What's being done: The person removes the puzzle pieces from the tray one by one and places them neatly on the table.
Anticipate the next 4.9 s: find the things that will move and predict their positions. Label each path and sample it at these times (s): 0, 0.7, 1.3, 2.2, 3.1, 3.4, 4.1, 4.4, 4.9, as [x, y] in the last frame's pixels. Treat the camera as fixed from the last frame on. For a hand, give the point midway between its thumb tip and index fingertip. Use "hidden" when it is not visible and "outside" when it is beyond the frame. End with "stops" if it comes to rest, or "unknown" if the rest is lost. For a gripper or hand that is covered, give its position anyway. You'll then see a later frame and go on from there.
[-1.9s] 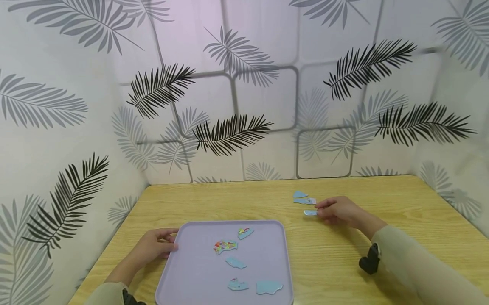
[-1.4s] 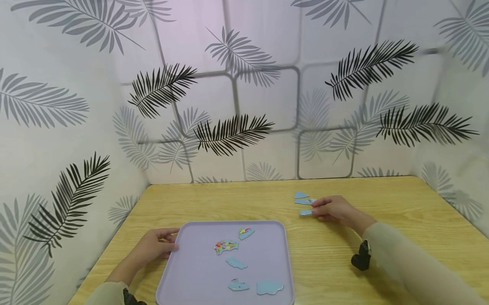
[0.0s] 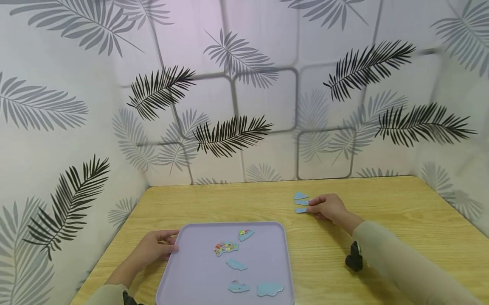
right hand: [305, 202] [305, 204] [305, 205] [295, 203] [260, 219] [253, 223] [247, 227] stops

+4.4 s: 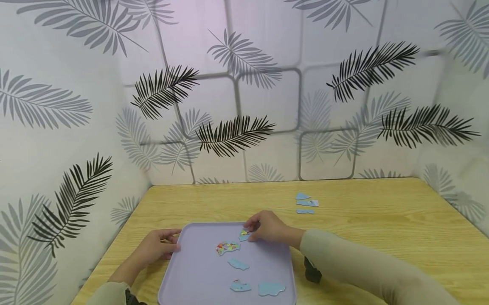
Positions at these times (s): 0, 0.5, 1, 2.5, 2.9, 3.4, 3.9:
blue puzzle piece with yellow patch: [245, 236] [246, 236] [245, 238] [273, 218] [286, 217] [303, 218] [308, 221]
right hand: [248, 227] [247, 229] [247, 230] [273, 212] [285, 212] [300, 213] [305, 214]

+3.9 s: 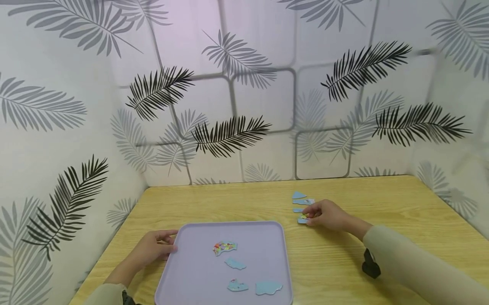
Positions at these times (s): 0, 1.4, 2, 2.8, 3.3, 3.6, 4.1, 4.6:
right hand: [301, 213] [301, 211] [299, 209] [278, 213] [261, 220] [247, 226] [236, 231] [230, 236]

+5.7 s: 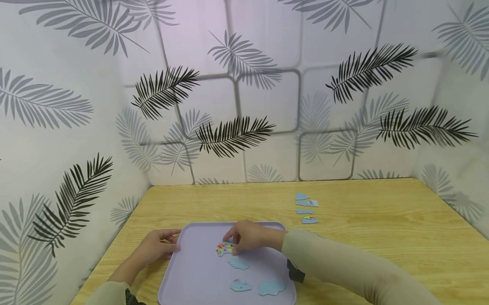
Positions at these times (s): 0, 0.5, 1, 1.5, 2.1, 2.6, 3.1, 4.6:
multicolored cartoon puzzle piece: [226, 249] [226, 250] [226, 249] [226, 249] [227, 249] [238, 242] [252, 236] [303, 231]
right hand: [231, 240] [233, 241] [235, 242] [233, 241] [235, 240] [244, 233] [257, 228] [303, 225]

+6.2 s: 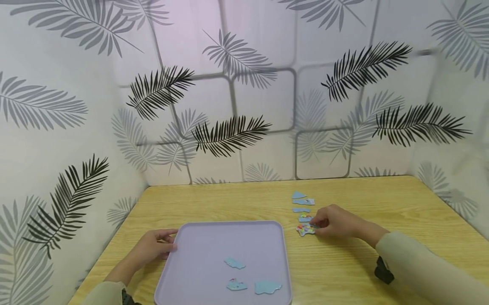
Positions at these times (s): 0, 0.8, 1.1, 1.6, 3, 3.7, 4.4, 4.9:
right hand: [308, 223] [309, 222] [309, 222] [309, 222] [269, 232] [244, 245] [237, 254] [237, 254]

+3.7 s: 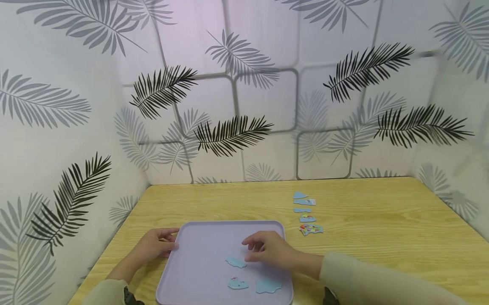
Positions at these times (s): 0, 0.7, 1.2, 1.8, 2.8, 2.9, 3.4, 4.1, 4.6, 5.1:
wavy light blue puzzle piece: [236, 263] [236, 263] [235, 262] [237, 265] [260, 246] [263, 245] [283, 240] [304, 237] [310, 240] [311, 241]
right hand: [245, 244] [239, 253] [238, 253] [240, 255] [261, 240] [264, 238] [282, 232] [302, 230] [307, 233] [308, 234]

